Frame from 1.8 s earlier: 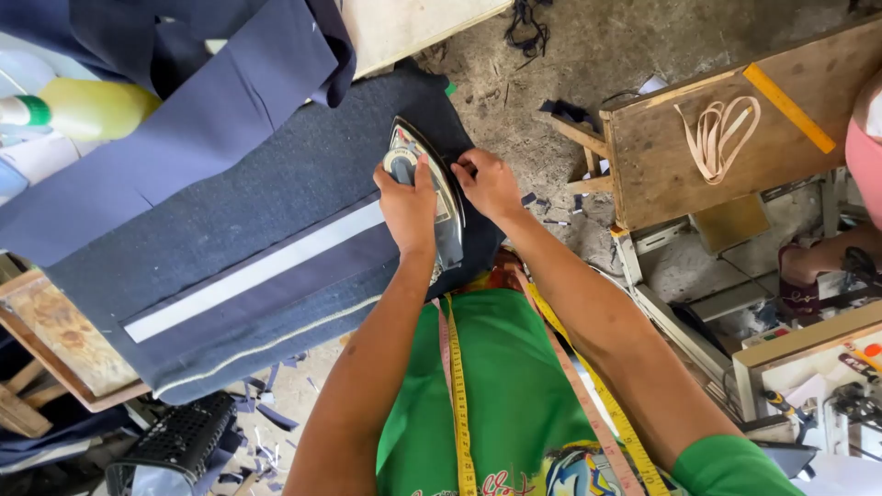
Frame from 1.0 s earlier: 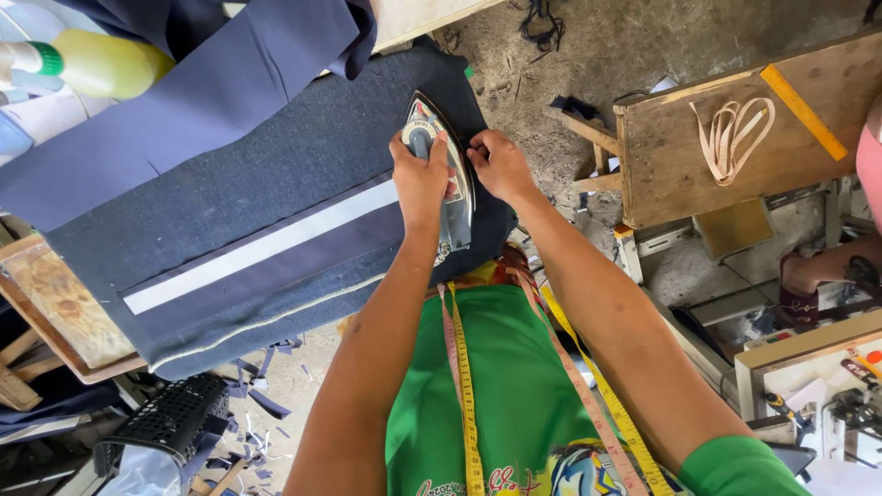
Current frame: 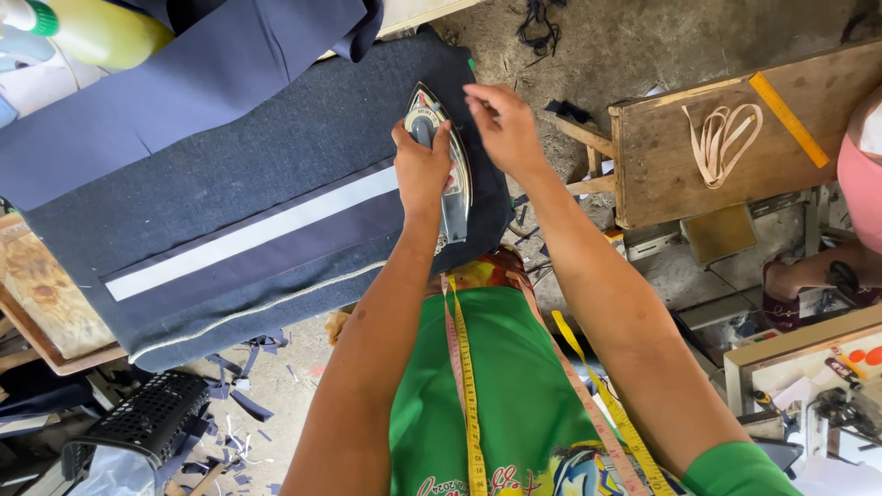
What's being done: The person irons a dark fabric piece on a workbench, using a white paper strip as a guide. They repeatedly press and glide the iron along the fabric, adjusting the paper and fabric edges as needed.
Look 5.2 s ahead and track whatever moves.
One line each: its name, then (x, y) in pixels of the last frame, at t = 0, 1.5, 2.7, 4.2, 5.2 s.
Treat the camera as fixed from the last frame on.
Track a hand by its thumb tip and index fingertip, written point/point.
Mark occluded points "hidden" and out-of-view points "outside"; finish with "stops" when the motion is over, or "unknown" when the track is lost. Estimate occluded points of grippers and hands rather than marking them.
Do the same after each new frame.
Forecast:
metal clothes iron: (438, 165) (295, 239) (378, 197) (306, 230) (353, 201)
navy fabric band with white strip: (295, 230) (328, 229) (301, 232) (307, 234) (298, 239)
left hand: (445, 124)/(405, 122) (335, 232)/(313, 203) (423, 194)/(397, 169) (342, 230)/(322, 201) (397, 207)/(380, 175)
right hand: (472, 107)/(462, 89) (469, 152)/(480, 152) (485, 167)/(493, 157) (471, 164)/(487, 165) (418, 186)/(419, 178)

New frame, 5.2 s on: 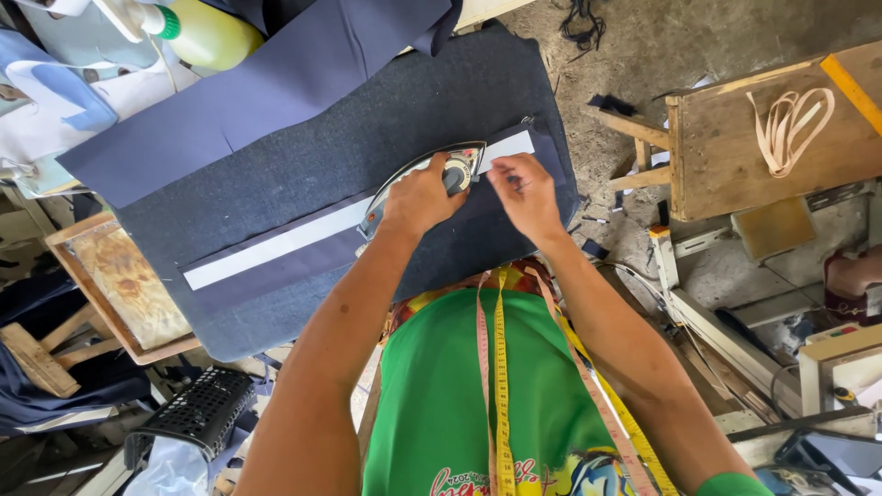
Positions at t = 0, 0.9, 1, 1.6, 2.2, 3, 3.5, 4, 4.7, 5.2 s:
metal clothes iron: (422, 189) (280, 254) (285, 253) (385, 212) (419, 196) (268, 260) (319, 242) (209, 290) (200, 281) (218, 265)
navy fabric band with white strip: (369, 226) (365, 228) (363, 227) (350, 232) (364, 232) (380, 223) stops
left hand: (467, 192)/(447, 162) (312, 270)/(303, 239) (320, 268)/(312, 235) (430, 223)/(418, 190) (468, 198)/(449, 166) (296, 269)/(285, 236) (354, 247)/(340, 213) (228, 293)/(217, 265) (228, 292)/(228, 260) (247, 279)/(250, 247)
right hand: (489, 172)/(491, 163) (533, 155)/(550, 138) (533, 155)/(548, 139) (559, 155)/(557, 139) (526, 152)/(545, 152) (541, 136)/(560, 123) (461, 162)/(492, 132) (423, 183)/(458, 148) (367, 236)/(380, 200) (358, 245)/(372, 210)

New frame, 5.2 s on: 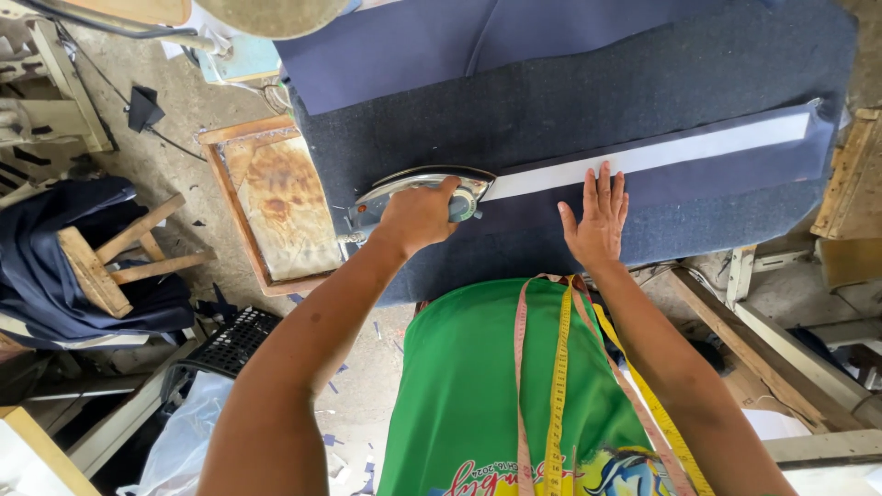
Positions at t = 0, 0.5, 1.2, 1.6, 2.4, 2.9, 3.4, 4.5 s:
metal clothes iron: (420, 201) (439, 196) (502, 192) (538, 183) (365, 222) (355, 223) (363, 221) (472, 201)
left hand: (455, 221)/(456, 186) (476, 218)/(476, 179) (543, 199)/(524, 163) (587, 190)/(572, 156) (395, 217)/(374, 189) (379, 208)/(353, 191) (394, 213)/(368, 185) (511, 221)/(510, 178)
right hand: (560, 205)/(590, 170) (576, 209)/(610, 176) (624, 211)/(628, 225) (602, 207)/(610, 225) (602, 197)/(617, 225) (608, 199)/(614, 214) (604, 202)/(628, 200) (623, 217)/(625, 213)

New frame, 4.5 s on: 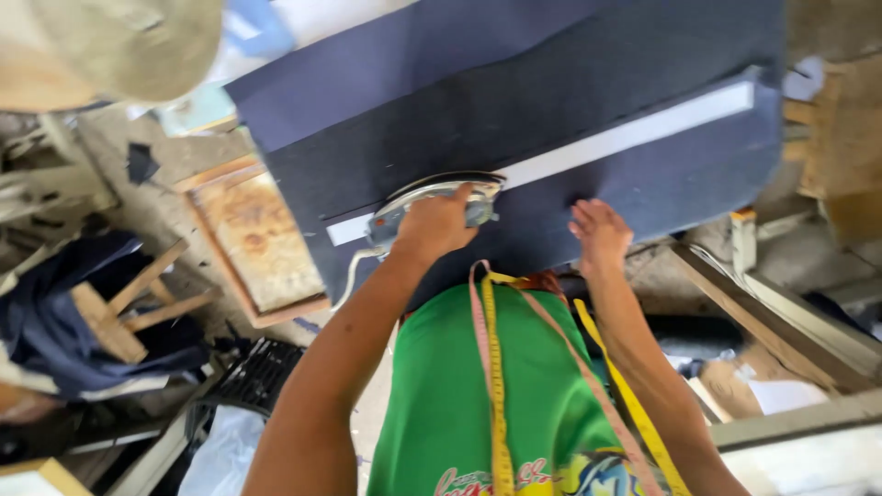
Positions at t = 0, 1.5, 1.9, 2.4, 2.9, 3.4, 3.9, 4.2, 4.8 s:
metal clothes iron: (434, 211) (679, 114) (620, 138) (433, 209) (371, 230) (371, 215) (372, 208) stops
navy fabric band with white strip: (549, 178) (549, 178) (554, 181) (563, 176) (568, 173) stops
left hand: (473, 226)/(468, 184) (718, 115)/(720, 82) (664, 143)/(663, 106) (460, 203)/(433, 180) (372, 207)/(343, 206) (393, 208)/(370, 185) (400, 224)/(396, 185) (402, 228)/(398, 188) (418, 227)/(388, 167)
right hand: (589, 205)/(592, 202) (746, 115)/(745, 112) (731, 88)/(759, 100) (738, 89)/(753, 111) (745, 84)/(760, 81) (740, 87)/(763, 94) (738, 87)/(761, 94) (736, 86)/(766, 99) (737, 86)/(758, 89)

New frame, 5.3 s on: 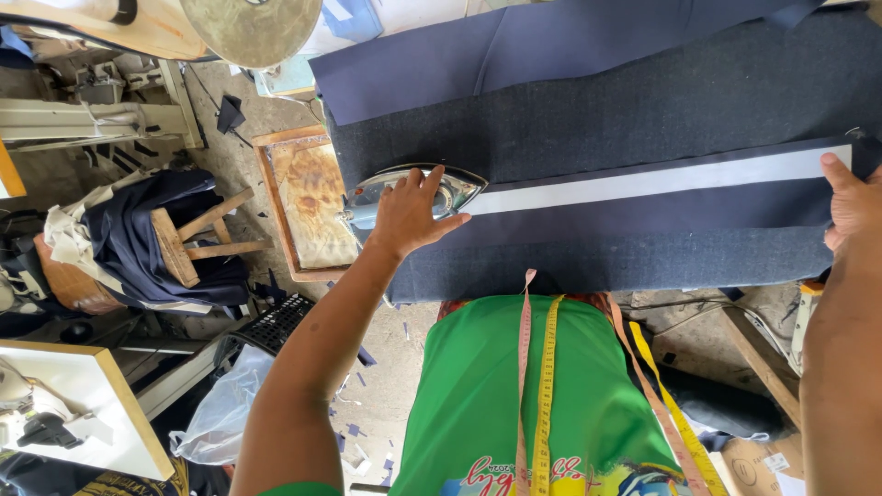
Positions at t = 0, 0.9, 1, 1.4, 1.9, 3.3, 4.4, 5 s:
metal clothes iron: (413, 197) (417, 200) (417, 201) (412, 202) (383, 221) (469, 224) (467, 218) (526, 209)
navy fabric band with white strip: (617, 200) (616, 200) (617, 200) (616, 201) (617, 199) (614, 200) (600, 205) (613, 201)
left hand: (469, 215)/(441, 168) (443, 223)/(445, 186) (444, 223)/(447, 187) (438, 216)/(433, 186) (402, 220)/(388, 194) (500, 242)/(501, 210) (495, 239)/(490, 202) (556, 228)/(550, 193)
right hand: (822, 150)/(853, 158) (826, 153)/(857, 160) (823, 153)/(853, 160) (825, 153)/(856, 154) (822, 152)/(871, 173) (822, 149)/(871, 169) (821, 164)/(832, 172) (812, 165)/(820, 173)

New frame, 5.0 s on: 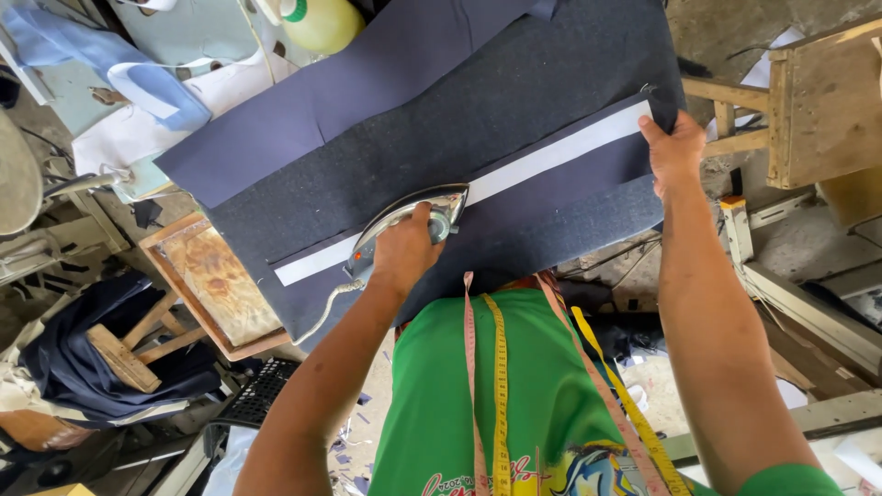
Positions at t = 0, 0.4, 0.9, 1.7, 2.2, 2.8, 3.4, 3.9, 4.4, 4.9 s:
metal clothes iron: (408, 231) (458, 211) (429, 224) (296, 292) (287, 290) (231, 302) (229, 323) stops
navy fabric band with white strip: (471, 204) (471, 199) (498, 196) (515, 184) (508, 188) (493, 197) (495, 192) (456, 217) (413, 180) (373, 153)
left hand: (439, 240)/(425, 209) (500, 216)/(488, 188) (464, 228)/(450, 200) (288, 273)/(266, 279) (278, 274)/(251, 275) (209, 282)/(177, 292) (209, 298)/(179, 302) (360, 246)/(329, 211) (308, 207)/(309, 205) (352, 231)/(337, 207)
right hand: (640, 115)/(648, 120) (638, 118)/(647, 120) (653, 114)/(665, 112) (674, 107)/(694, 106) (647, 123)/(685, 111) (618, 142)/(635, 152) (612, 168)/(622, 165) (626, 169)/(673, 152) (576, 90)/(599, 83) (518, 10)/(536, 19)

